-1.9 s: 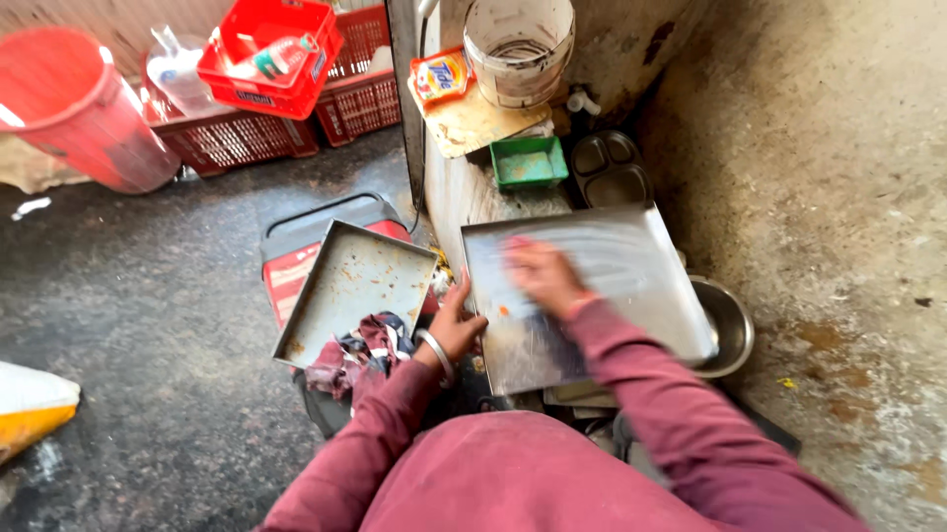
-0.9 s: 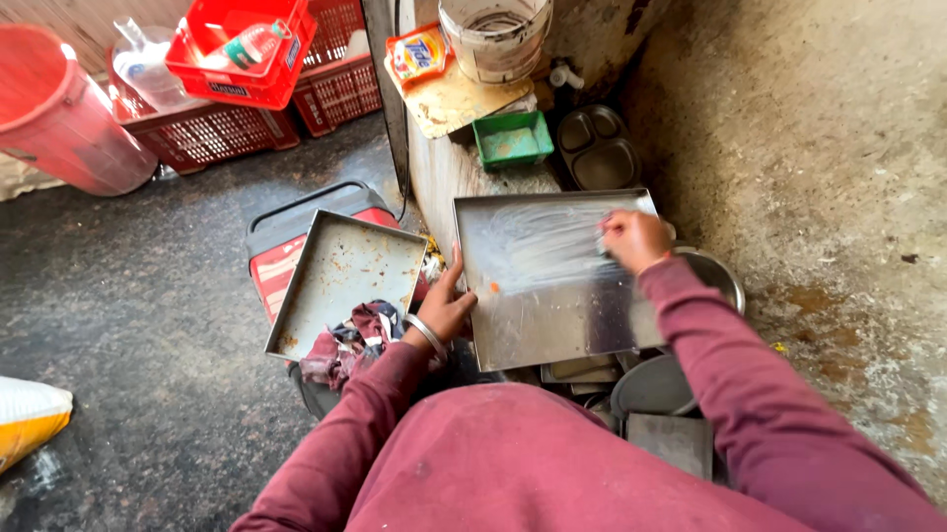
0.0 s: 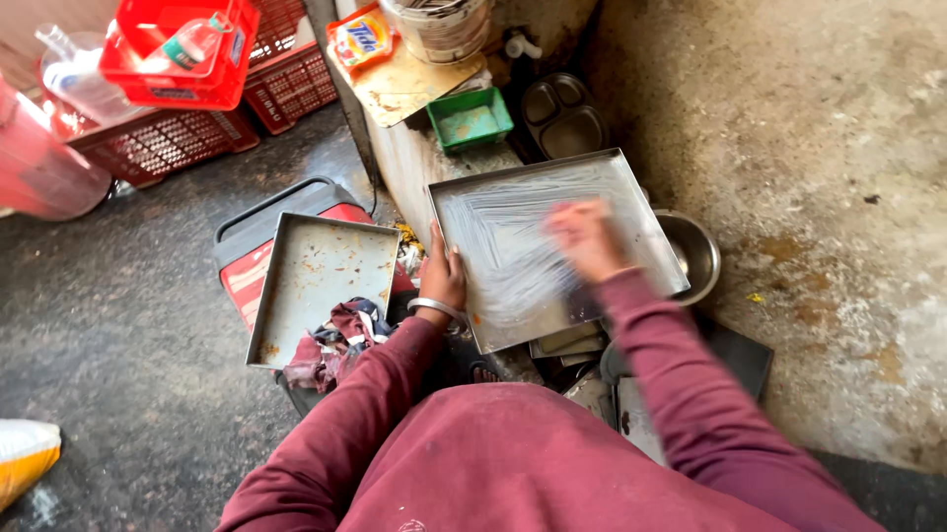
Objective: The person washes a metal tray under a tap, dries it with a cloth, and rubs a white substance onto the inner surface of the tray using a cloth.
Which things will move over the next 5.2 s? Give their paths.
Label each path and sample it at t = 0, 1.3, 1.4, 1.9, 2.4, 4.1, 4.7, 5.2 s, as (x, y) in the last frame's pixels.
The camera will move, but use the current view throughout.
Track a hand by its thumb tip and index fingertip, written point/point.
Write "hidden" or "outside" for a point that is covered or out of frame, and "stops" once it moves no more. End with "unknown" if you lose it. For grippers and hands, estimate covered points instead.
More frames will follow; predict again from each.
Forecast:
rectangular steel tray: (552, 248) (547, 242) (541, 247) (560, 236) (537, 246) (726, 169) (725, 207) (679, 197)
red scrubbing cloth: (562, 219) (564, 285) (639, 279) (536, 166) (555, 298) (638, 173) (595, 238) (667, 167)
left hand: (451, 246)/(427, 214) (444, 239)/(426, 199) (445, 242)/(425, 200) (447, 234)/(429, 205) (431, 251)/(401, 211) (553, 210)/(574, 189) (529, 243)/(531, 232) (550, 240)/(582, 201)
right hand: (555, 236)/(545, 227) (581, 314)/(571, 309) (648, 301)/(633, 298) (537, 179)/(527, 176) (574, 308)/(558, 315) (628, 186)/(651, 160) (602, 235)/(627, 211) (578, 172)/(603, 148)

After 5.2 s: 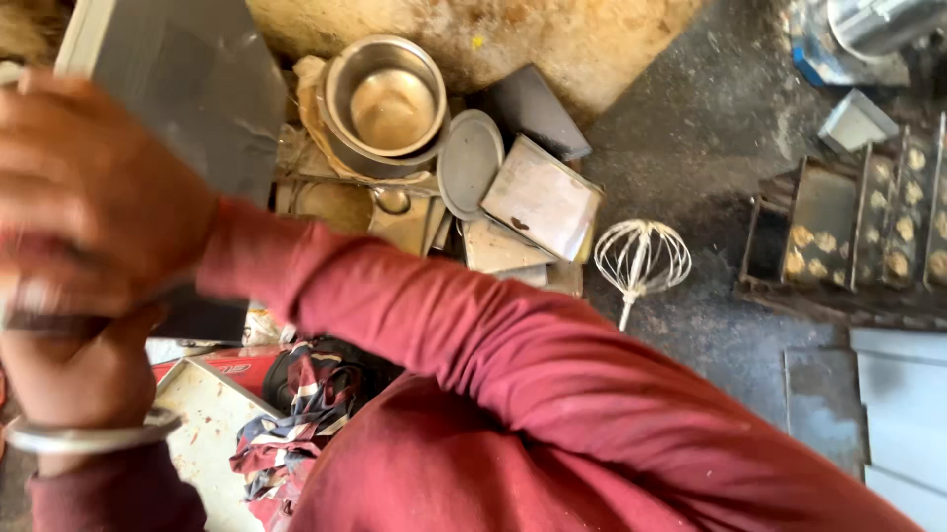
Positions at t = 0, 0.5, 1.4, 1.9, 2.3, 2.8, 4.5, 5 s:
rectangular steel tray: (185, 118) (185, 202) (84, 152) outside outside outside outside outside
red scrubbing cloth: (145, 119) outside outside outside outside (82, 85) (85, 120) (84, 157)
left hand: (157, 306)/(111, 246) (137, 371)/(115, 351) (11, 353)/outside outside outside outside outside outside
right hand: (27, 251)/(18, 189) outside outside outside outside outside/(66, 39) (11, 19)/outside (0, 92)/outside

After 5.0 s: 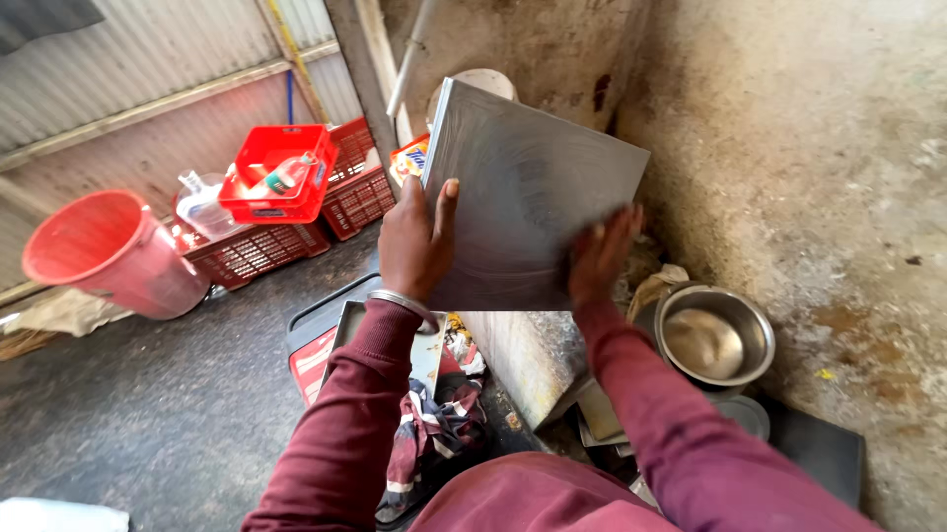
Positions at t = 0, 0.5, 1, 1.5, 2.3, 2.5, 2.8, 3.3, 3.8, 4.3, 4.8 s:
rectangular steel tray: (525, 199) (515, 211) (589, 378) (538, 372) (561, 358) (556, 367) (541, 373) (599, 340) (673, 260) (628, 236) (631, 233)
red scrubbing cloth: (577, 251) (582, 250) (757, 328) (523, 391) (562, 287) (553, 243) (486, 237) (486, 237) (486, 237) hidden hidden
left hand: (454, 181)/(425, 197) (457, 219)/(412, 221) (497, 417)/(489, 412) (460, 424)/(466, 417) (495, 399)/(468, 370) (494, 415)/(475, 384) (487, 399)/(474, 366) (510, 293)/(512, 249) (608, 133)/(604, 144) (560, 176)/(546, 172) (605, 192)/(600, 189)
right hand: (603, 217)/(632, 191) (611, 222)/(613, 215) (771, 291)/(753, 309) (533, 430)/(512, 393) (570, 292)/(558, 283) (571, 220)/(570, 218) (525, 231)/(531, 225) (699, 379)/(680, 381) (732, 292)/(718, 303) (676, 261)/(657, 278) (673, 255)/(660, 268)

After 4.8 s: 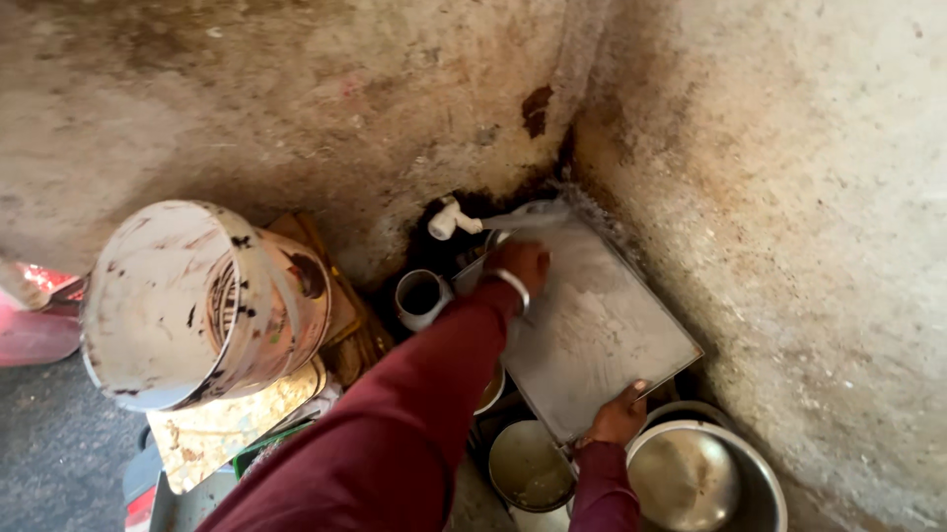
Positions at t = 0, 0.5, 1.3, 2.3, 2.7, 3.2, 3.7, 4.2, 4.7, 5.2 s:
rectangular steel tray: (584, 322) (574, 318) (591, 310) (557, 307) (557, 310) (571, 304) (573, 311) (569, 315) (564, 291) (585, 291)
left hand: (538, 271)/(535, 258) (502, 243)/(503, 238) (538, 240)/(512, 243) (529, 251)/(513, 244) (524, 247)/(518, 243) (521, 248)/(512, 242) (532, 247)/(524, 240) (530, 228)/(550, 206) (536, 227)/(542, 215) (578, 231)/(569, 224)
right hand: (640, 382)/(627, 378) (639, 387)/(614, 383) (650, 379)/(628, 389) (612, 380)/(585, 380) (610, 385)/(581, 382) (619, 383)/(593, 382) (637, 376)/(632, 378) (626, 395)/(603, 394) (642, 378)/(620, 363) (641, 379)/(626, 358)

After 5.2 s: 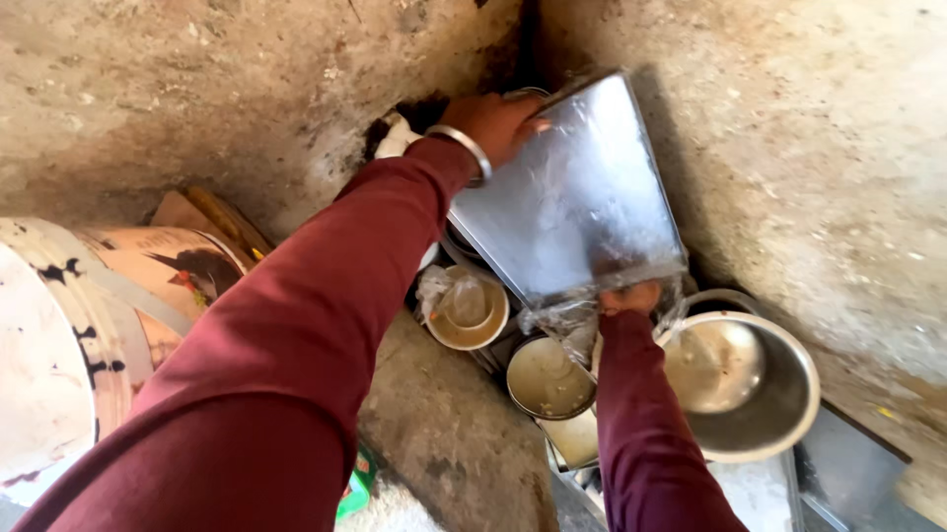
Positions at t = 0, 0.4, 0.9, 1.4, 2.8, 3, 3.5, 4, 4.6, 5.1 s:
rectangular steel tray: (570, 192) (706, 138) (580, 247) (559, 229) (551, 234) (586, 214) (556, 230) (553, 206) (540, 219) (550, 226)
left hand: (539, 127)/(527, 119) (634, 163)/(633, 144) (598, 244)/(578, 218) (483, 156)/(474, 150) (487, 157)/(485, 152) (480, 157)/(477, 154) (488, 150)/(477, 147) (504, 137)/(491, 127) (498, 144)/(504, 132) (504, 149)/(486, 161)
right hand: (652, 267)/(632, 250) (608, 252)/(592, 240) (576, 309)/(576, 295) (600, 319)/(600, 316) (569, 325)/(569, 318) (590, 316)/(599, 314) (575, 327)/(578, 311) (640, 293)/(619, 303) (633, 290)/(609, 289) (639, 295)/(611, 273)

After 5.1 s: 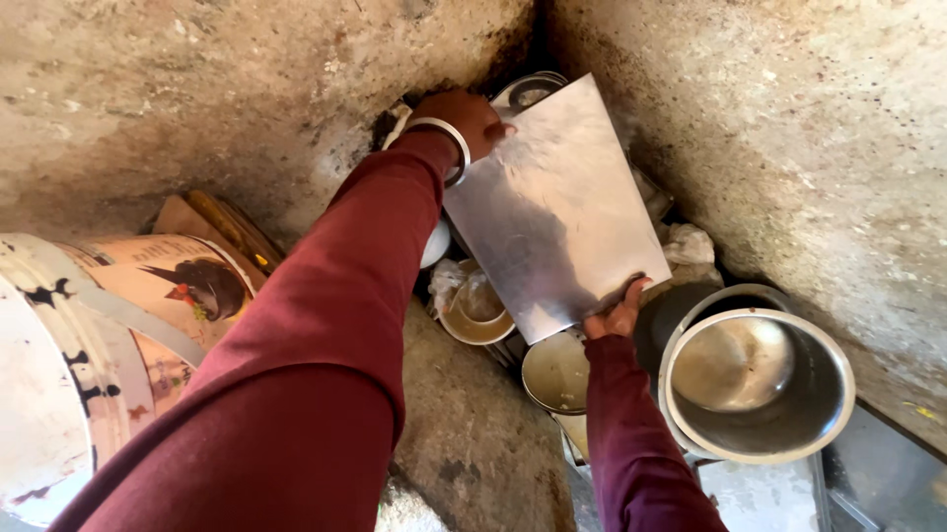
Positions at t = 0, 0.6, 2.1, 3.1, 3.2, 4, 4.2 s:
rectangular steel tray: (555, 210) (555, 212) (613, 293) hidden hidden hidden hidden
white plastic tap: (397, 120) (397, 120) hidden (414, 117) (404, 110) (326, 108) (326, 108)
left hand: (506, 127)/(487, 140) (483, 134)/(476, 135) (618, 223)/(581, 149) unknown
right hand: (647, 280)/(617, 258) (656, 283)/(627, 264) (627, 319)/(599, 300) (305, 92)/(301, 115) (307, 96)/(299, 121) (557, 358)/(550, 353) outside

